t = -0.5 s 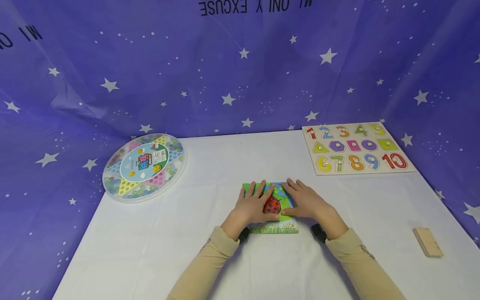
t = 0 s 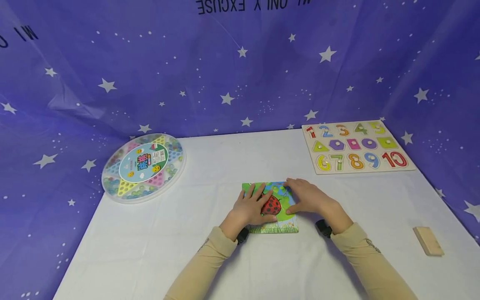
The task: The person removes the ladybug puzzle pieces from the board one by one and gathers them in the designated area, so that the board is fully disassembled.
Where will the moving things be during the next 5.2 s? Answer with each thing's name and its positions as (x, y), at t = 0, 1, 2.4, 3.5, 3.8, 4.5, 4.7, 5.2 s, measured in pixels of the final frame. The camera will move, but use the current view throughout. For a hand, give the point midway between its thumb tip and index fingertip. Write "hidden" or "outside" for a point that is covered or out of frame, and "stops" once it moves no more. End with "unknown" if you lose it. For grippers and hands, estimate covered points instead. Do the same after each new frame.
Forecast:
blue and green corner puzzle piece: (281, 191) (282, 190) (281, 190) (347, 188) stops
left hand: (274, 204) (275, 210) (273, 210) (260, 216) (265, 218) stops
right hand: (284, 199) (285, 198) (280, 191) (351, 188) (320, 180) (274, 195) stops

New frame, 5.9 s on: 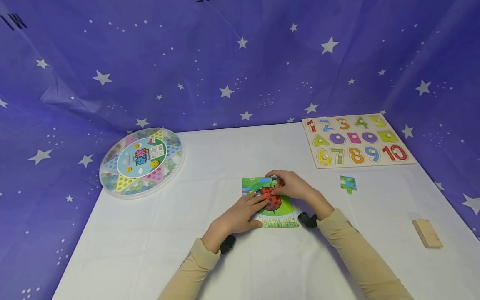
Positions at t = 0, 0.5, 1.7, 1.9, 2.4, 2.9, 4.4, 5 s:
blue, green and red edge puzzle piece: (269, 183) (317, 174) (326, 183) stops
right hand: (267, 185) (317, 178) (267, 186) (260, 190) (258, 190) (258, 189) (252, 187) (259, 183)

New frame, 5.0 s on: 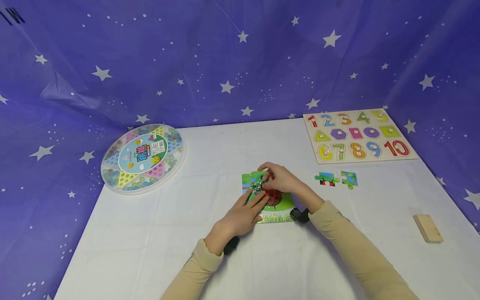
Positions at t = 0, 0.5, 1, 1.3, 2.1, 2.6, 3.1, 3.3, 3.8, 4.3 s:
green corner puzzle piece with ladybug antenna: (258, 179) (306, 177) stops
right hand: (260, 179) (306, 176) (306, 180) (289, 191) (287, 197) stops

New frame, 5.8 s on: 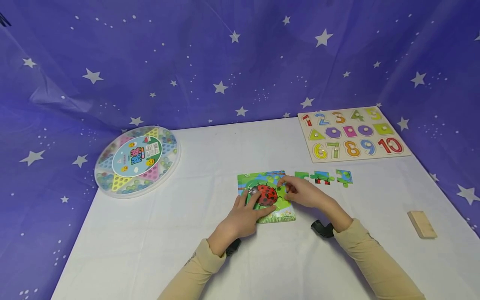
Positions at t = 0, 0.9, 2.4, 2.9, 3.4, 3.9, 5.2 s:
red and lime edge puzzle piece: (284, 191) (330, 187) (351, 199) stops
red black-spotted puzzle piece: (265, 196) (265, 196) (265, 196) (264, 195) (262, 193) (260, 195) (323, 199)
right hand: (281, 193) (331, 186) (266, 194) (265, 193) (262, 192) (262, 195) (328, 196)

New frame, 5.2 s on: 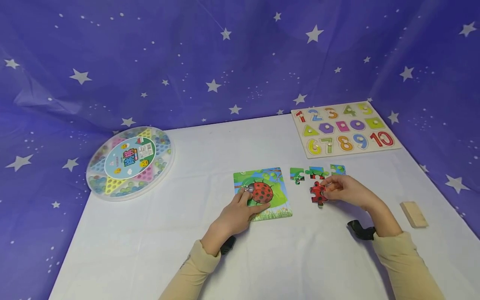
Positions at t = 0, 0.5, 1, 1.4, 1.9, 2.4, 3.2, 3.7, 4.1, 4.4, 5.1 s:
green puzzle piece with ladybug head: hidden hidden hidden (245, 194) (246, 194) (247, 193) (253, 192) (298, 191) stops
left hand: (262, 209) (260, 211) (260, 211) (253, 216) (253, 219) stops
right hand: (323, 191) (319, 187) (260, 187) (250, 195) (249, 196) (248, 196) (260, 194) (299, 194) (301, 192) (287, 197) (275, 207)

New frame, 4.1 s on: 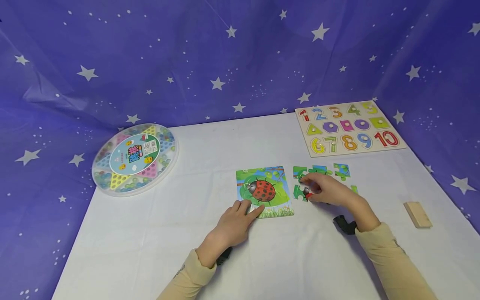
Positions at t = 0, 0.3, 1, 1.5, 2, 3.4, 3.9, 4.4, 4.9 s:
lime corner puzzle piece with grass: (283, 207) (283, 207) (283, 206) (282, 206) (297, 196) (355, 214) stops
right hand: (304, 191) (290, 196) (278, 205) (278, 205) (296, 198) (288, 203) (271, 208) (269, 209) (274, 206)

